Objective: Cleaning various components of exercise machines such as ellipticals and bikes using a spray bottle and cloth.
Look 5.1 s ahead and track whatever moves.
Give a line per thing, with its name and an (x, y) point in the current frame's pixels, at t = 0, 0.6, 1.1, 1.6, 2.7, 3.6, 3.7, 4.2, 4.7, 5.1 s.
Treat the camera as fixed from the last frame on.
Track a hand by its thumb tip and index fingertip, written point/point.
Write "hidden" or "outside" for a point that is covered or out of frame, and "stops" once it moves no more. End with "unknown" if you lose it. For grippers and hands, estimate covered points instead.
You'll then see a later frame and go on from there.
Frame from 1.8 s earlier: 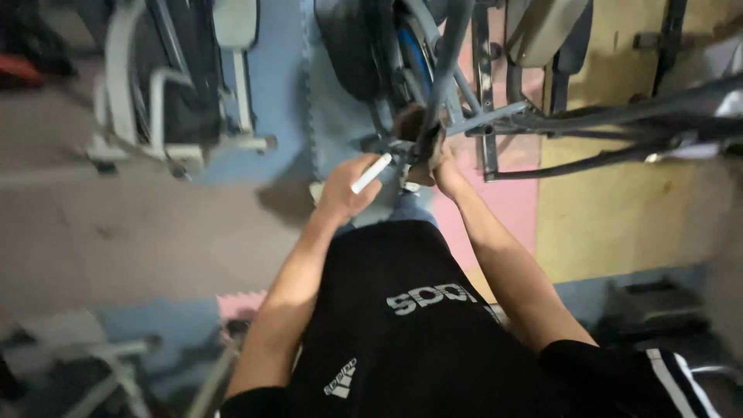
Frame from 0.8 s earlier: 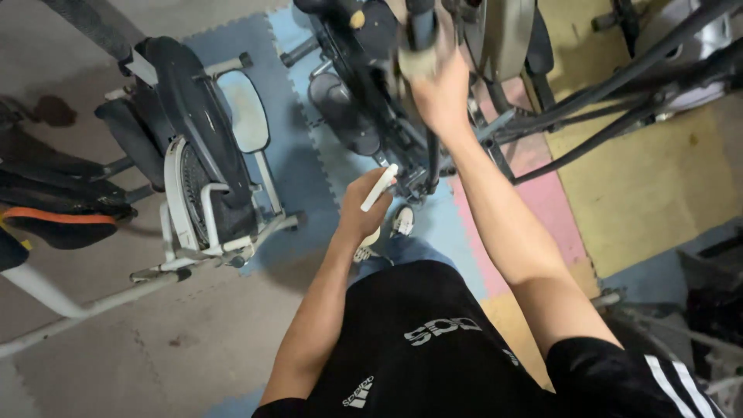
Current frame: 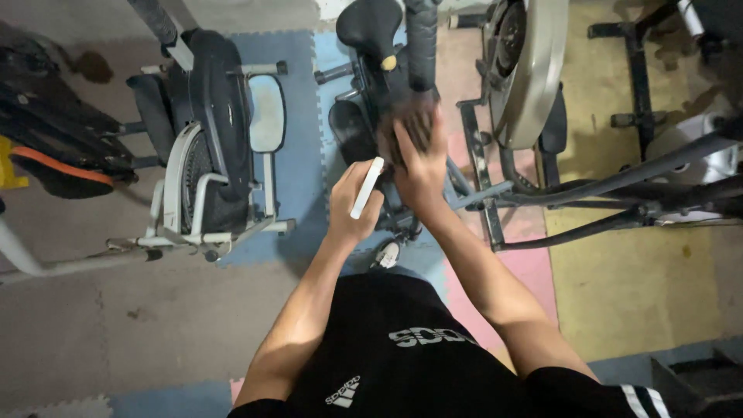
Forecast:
spray bottle with white top: (366, 193) (345, 183) (333, 213) (321, 214) (341, 216) (347, 197) (345, 195) (338, 176) (326, 149) (338, 150)
brown patterned cloth: (409, 125) (419, 134) (406, 230) (419, 217) (423, 246) (377, 191) (377, 192) (389, 209) (376, 176) (374, 175)
left hand: (373, 191)/(378, 164) (350, 187)/(365, 171) (337, 217)/(352, 206) (326, 216)/(338, 203) (345, 217)/(350, 208) (351, 197)/(354, 193) (348, 196)/(352, 191) (342, 174)/(344, 170) (333, 147)/(334, 148) (340, 149)/(341, 143)
right hand: (405, 155)/(404, 124) (411, 155)/(407, 131) (386, 247)/(394, 237) (388, 219)/(405, 216) (417, 253)/(415, 250) (372, 202)/(385, 184) (376, 197)/(387, 185) (387, 216)/(395, 204) (374, 183)/(383, 170) (370, 180)/(386, 168)

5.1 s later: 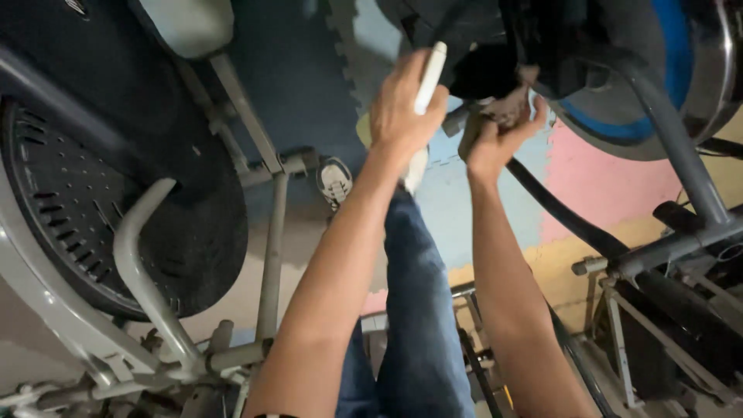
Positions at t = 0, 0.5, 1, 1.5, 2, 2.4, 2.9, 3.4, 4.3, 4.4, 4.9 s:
spray bottle with white top: (427, 84) (352, 67) (370, 23) (389, 37) (390, 38) (359, 12) outside outside (325, 20) (330, 23) (342, 26)
brown patterned cloth: (502, 108) outside outside outside outside outside outside outside (434, 5) outside (423, 24)
left hand: (434, 83)/(429, 57) (361, 66)/(343, 16) (379, 19)/outside (397, 37)/outside (401, 35)/outside (369, 10)/outside outside outside (335, 21)/outside (339, 25)/outside (351, 32)/outside
right hand: (491, 121)/(536, 91) outside (393, 3)/outside outside outside outside outside outside (413, 39)/(450, 8) (379, 34)/outside (391, 44)/(433, 14)

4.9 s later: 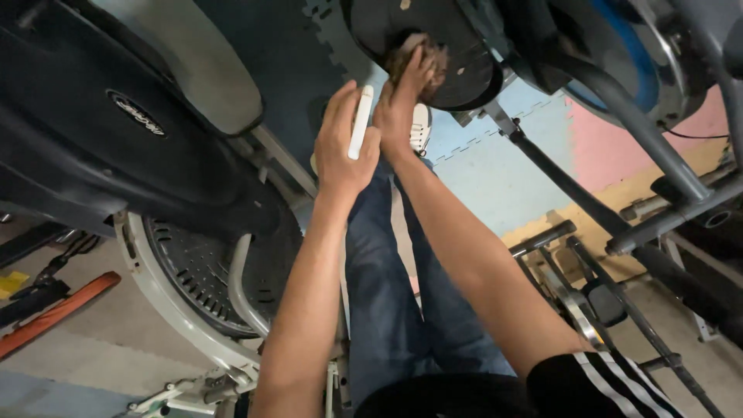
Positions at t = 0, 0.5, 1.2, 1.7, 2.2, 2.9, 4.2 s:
spray bottle with white top: (360, 127) (365, 133) (370, 135) (380, 125) (370, 127) (340, 114) (374, 124)
brown patterned cloth: (419, 64) (436, 90) (478, 80) (464, 84) (488, 46) (471, 41) (456, 33)
left hand: (366, 128)/(358, 88) (372, 133)/(370, 98) (378, 133)/(378, 98) (387, 128)/(386, 93) (379, 127)/(373, 91) (348, 114)/(340, 79) (387, 123)/(377, 89)
right hand: (396, 85)/(426, 55) (433, 93)/(467, 81) (464, 85)/(494, 72) (452, 96)/(483, 78) (479, 63)/(498, 22) (480, 2)/outside (461, 13)/outside

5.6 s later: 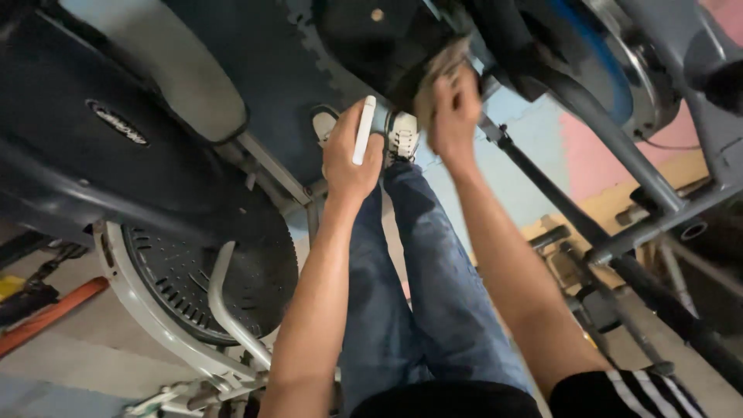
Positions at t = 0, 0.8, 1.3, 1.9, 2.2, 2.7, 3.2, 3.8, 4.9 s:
spray bottle with white top: (363, 135) (271, 110) (312, 58) (320, 55) (319, 51) (320, 54) (323, 57) (335, 54) (437, 119)
brown patterned cloth: (441, 74) outside outside outside outside outside outside outside (492, 76)
left hand: (372, 135)/(366, 101) (280, 107)/(265, 72) (321, 58)/outside (326, 62)/(303, 8) (327, 60)/outside (329, 62)/(304, 10) (336, 59)/outside (348, 61)/outside (450, 123)/(457, 73)
right hand: (434, 84)/(439, 68) outside outside outside outside outside outside outside (491, 114)/(504, 72)

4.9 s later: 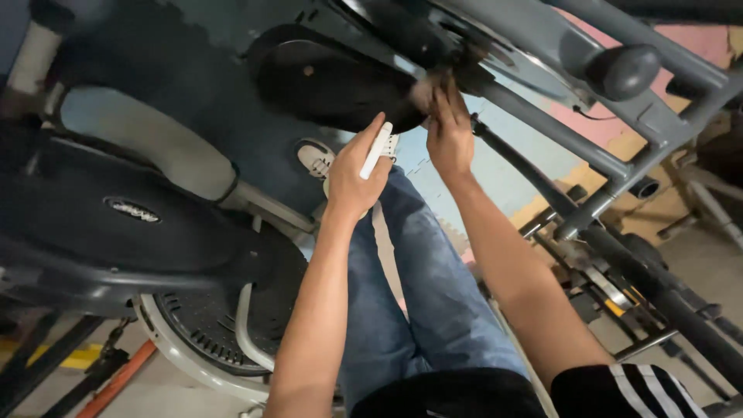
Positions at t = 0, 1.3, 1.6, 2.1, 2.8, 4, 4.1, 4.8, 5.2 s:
spray bottle with white top: (374, 154) (406, 126) (390, 134) (333, 134) (338, 136) (152, 84) (136, 80) (131, 66) (128, 34)
brown patterned cloth: (430, 91) (439, 82) (427, 69) (337, 10) outside outside outside outside outside
left hand: (386, 155)/(380, 112) (416, 130)/(418, 91) (399, 134)/(399, 93) (344, 130)/(325, 80) (346, 134)/(328, 89) (166, 82)/(128, 27) (150, 77)/(111, 22) (140, 63)/(101, 16) (136, 27)/outside
right hand: (439, 122)/(438, 85) (490, 81)/(476, 58) (470, 67)/(456, 57) (350, 14)/outside (364, 34)/outside outside outside outside unknown

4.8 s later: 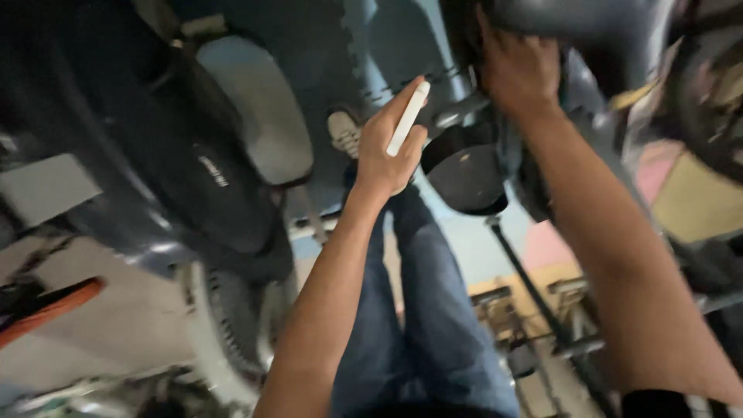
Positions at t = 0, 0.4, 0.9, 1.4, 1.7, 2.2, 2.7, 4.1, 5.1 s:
spray bottle with white top: (406, 123) (411, 93) (388, 76) (408, 108) (404, 121) (386, 93) (371, 44) (342, 13) (323, 19)
brown patterned cloth: (493, 29) outside outside (484, 18) (482, 2) outside hidden outside outside
left hand: (417, 126)/(417, 80) (422, 93)/(422, 44) (400, 75)/(393, 26) (421, 105)/(411, 60) (415, 119)/(404, 77) (395, 94)/(385, 60) (380, 44)/(370, 9) (349, 12)/outside (333, 16)/outside

